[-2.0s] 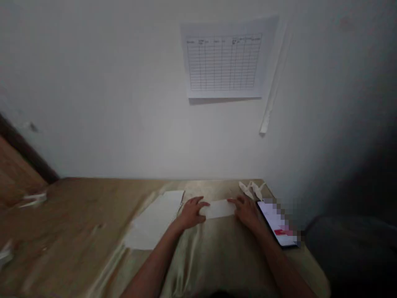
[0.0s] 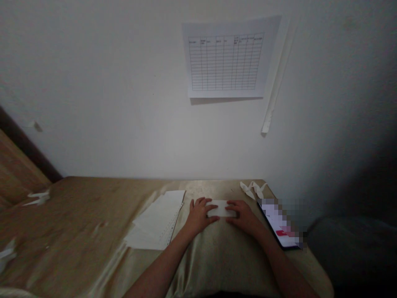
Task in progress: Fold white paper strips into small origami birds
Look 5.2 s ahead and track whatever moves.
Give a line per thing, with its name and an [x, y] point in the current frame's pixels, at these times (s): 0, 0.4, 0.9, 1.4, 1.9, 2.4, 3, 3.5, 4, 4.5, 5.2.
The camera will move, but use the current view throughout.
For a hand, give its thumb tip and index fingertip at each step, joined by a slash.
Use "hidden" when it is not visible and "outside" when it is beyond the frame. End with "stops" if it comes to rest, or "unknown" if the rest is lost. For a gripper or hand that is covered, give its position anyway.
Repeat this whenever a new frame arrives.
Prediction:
right hand: [229, 220]/[226, 209] [230, 218]/[225, 209] [231, 210]/[228, 205] [233, 209]/[228, 210] [230, 207]/[228, 207] [227, 203]/[226, 204] [227, 203]/[227, 204] [227, 204]/[227, 204] [226, 203]/[226, 203] [226, 202]/[226, 203] [224, 212]/[226, 202]

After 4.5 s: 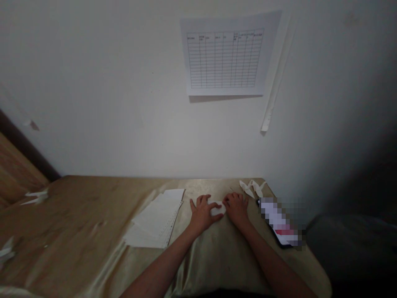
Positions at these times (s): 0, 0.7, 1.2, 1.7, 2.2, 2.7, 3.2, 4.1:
right hand: [225, 201]/[225, 202] [223, 211]/[225, 201] [225, 208]/[225, 200] [229, 205]/[227, 198] [229, 203]/[227, 199] [236, 198]/[231, 197] [235, 197]/[231, 198] [227, 209]/[227, 200]

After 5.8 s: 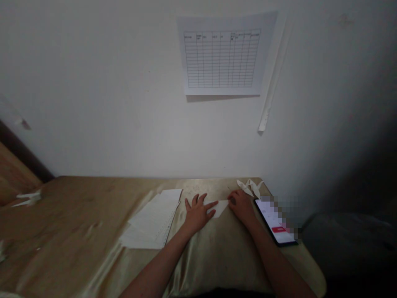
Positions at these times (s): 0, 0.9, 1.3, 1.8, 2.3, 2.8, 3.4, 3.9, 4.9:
white paper strip: [218, 208] [218, 208] [217, 208] [218, 208] [217, 207] [216, 207] [215, 202] [212, 202] [214, 205]
left hand: [214, 212]/[217, 203] [214, 212]/[217, 203] [214, 212]/[217, 202] [214, 212]/[217, 202] [215, 212]/[217, 202] [216, 218]/[214, 202] [211, 205]/[212, 204] [201, 199]/[201, 200] [211, 210]/[216, 204]
right hand: [231, 201]/[229, 200] [232, 200]/[227, 199] [227, 207]/[225, 199] [221, 215]/[223, 200] [220, 217]/[223, 200] [226, 210]/[222, 203] [225, 203]/[222, 202] [228, 201]/[224, 199] [225, 208]/[221, 201]

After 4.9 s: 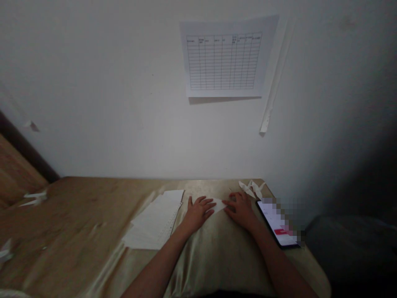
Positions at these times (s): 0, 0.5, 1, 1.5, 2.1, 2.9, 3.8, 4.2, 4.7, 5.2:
left hand: [213, 211]/[218, 206] [209, 212]/[216, 207] [211, 212]/[212, 206] [207, 209]/[210, 204] [208, 209]/[212, 205] [214, 217]/[215, 209] [216, 222]/[214, 209] [217, 218]/[214, 211] stops

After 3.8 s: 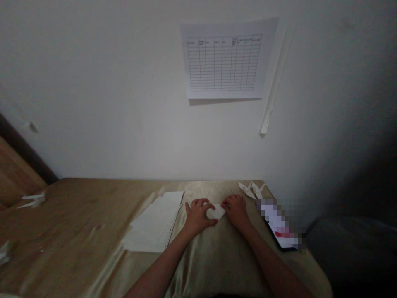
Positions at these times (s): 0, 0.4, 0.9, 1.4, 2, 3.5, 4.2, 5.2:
right hand: [223, 205]/[222, 206] [224, 205]/[223, 207] [223, 205]/[223, 207] [223, 206]/[223, 207] [223, 206]/[223, 207] [225, 210]/[227, 204] [231, 204]/[228, 204] [231, 207]/[227, 203]

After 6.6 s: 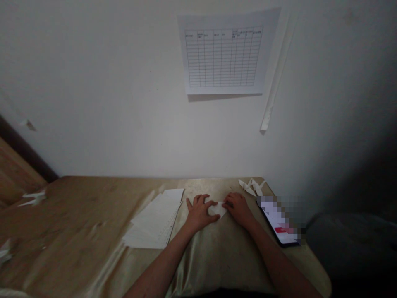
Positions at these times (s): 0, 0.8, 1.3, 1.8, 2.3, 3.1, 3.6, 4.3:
right hand: [224, 205]/[223, 206] [223, 204]/[223, 205] [223, 204]/[222, 204] [223, 204]/[223, 203] [223, 203]/[223, 202] [222, 216]/[224, 202] [222, 216]/[223, 202] [227, 210]/[224, 202]

